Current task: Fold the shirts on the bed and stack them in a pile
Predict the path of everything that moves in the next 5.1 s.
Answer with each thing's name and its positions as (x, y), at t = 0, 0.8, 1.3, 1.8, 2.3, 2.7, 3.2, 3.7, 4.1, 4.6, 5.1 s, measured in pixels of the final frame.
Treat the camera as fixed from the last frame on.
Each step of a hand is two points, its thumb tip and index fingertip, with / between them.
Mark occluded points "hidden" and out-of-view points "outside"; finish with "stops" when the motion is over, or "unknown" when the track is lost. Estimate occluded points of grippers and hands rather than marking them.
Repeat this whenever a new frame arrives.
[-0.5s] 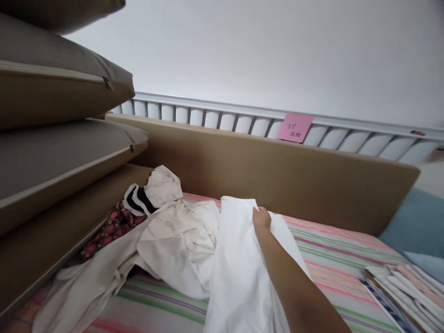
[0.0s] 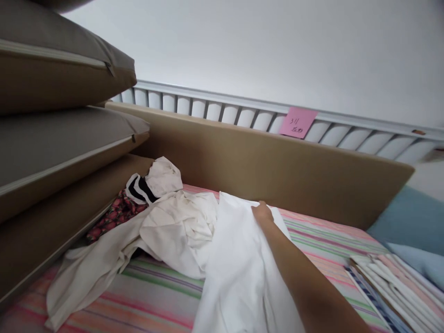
white shirt: (243, 276) outside outside outside outside hidden outside outside outside outside hidden
right hand: (251, 204)/(255, 202) outside unknown

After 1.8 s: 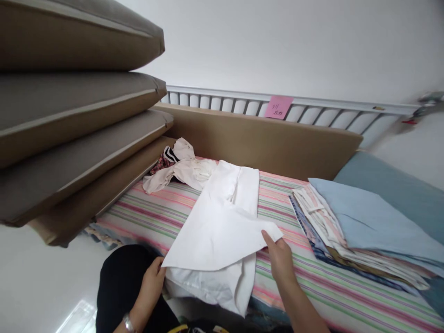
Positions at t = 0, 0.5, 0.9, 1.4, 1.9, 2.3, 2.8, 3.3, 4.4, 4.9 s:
white shirt: (221, 233) (221, 232) (218, 231) (218, 225) (219, 231) (221, 232) (219, 234) (221, 237) stops
left hand: (169, 263)/(171, 262) (168, 266)/(168, 254) (196, 250)/(199, 251) (183, 262)/(181, 265) (173, 251)/(172, 252) (177, 259)/(176, 255) (178, 265)/(180, 263) (182, 274)/(182, 266) (170, 272)/(163, 262) (222, 262)/(218, 258)
right hand: (260, 232)/(262, 231) (263, 243)/(269, 249) (254, 217)/(258, 226) (209, 192)/(210, 195) (216, 207)/(217, 200) (223, 228)/(223, 215) (246, 245)/(242, 240) (239, 294)/(236, 292) (232, 311)/(234, 303) (231, 317)/(233, 316)

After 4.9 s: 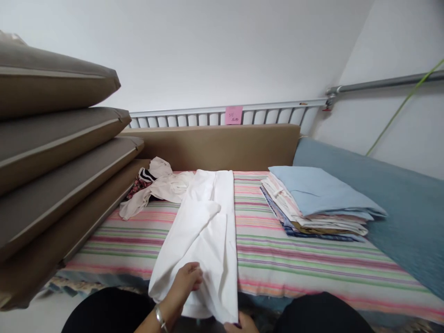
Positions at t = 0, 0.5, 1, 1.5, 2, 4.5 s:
white shirt: (203, 242) (204, 234) (209, 221) stops
left hand: (202, 267)/(200, 265) (213, 233)/(211, 228) (230, 230)/(234, 228) (229, 223)/(227, 214) (228, 208)/(222, 205) (207, 188)/(204, 186)

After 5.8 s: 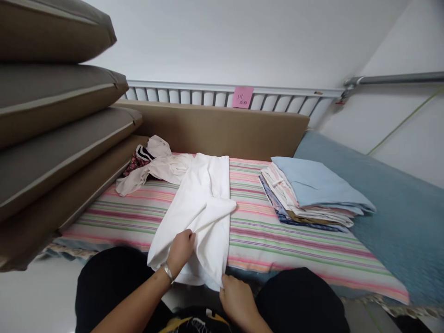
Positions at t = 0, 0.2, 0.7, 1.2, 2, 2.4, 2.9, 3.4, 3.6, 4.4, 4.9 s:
left hand: (194, 233)/(194, 242) (193, 236)/(193, 237) (204, 214)/(207, 216) (197, 215)/(200, 210) (173, 231)/(174, 225) (183, 221)/(187, 220) (166, 214)/(168, 212) (207, 204)/(208, 201) (217, 207)/(216, 198) (200, 185)/(196, 185) (198, 183)/(198, 182)
right hand: (227, 287)/(222, 286) (225, 286)/(221, 292) (216, 250)/(213, 254) (216, 248)/(213, 252) (215, 248)/(212, 251) (228, 216)/(222, 215) (197, 204)/(200, 195) (222, 201)/(215, 201) (235, 209)/(225, 210) (225, 207)/(224, 207) (223, 195)/(222, 199)

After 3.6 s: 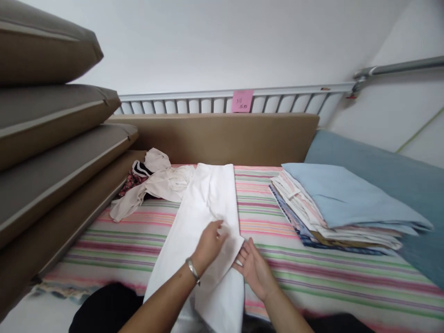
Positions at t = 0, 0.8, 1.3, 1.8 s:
left hand: (225, 233)/(222, 221) (203, 204)/(199, 204) (201, 202)/(201, 200) (199, 206)/(198, 203)
right hand: (248, 237)/(235, 237) (235, 233)/(234, 232) (231, 216)/(230, 220) (228, 219)/(232, 211)

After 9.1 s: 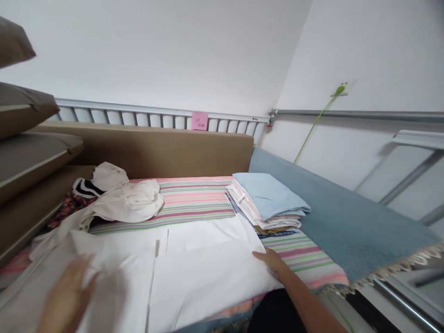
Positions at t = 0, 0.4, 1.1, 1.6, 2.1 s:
white shirt: (156, 276) (156, 279) (129, 289) (135, 287) (142, 274)
left hand: (104, 275)/(110, 255) (191, 273)/(190, 253) (173, 262)/(174, 257) (170, 225)/(169, 220) (169, 216)/(168, 221)
right hand: (253, 252)/(252, 251) (251, 246)/(244, 239) (183, 264)/(183, 256) (196, 261)/(197, 245) (193, 243)/(198, 230)

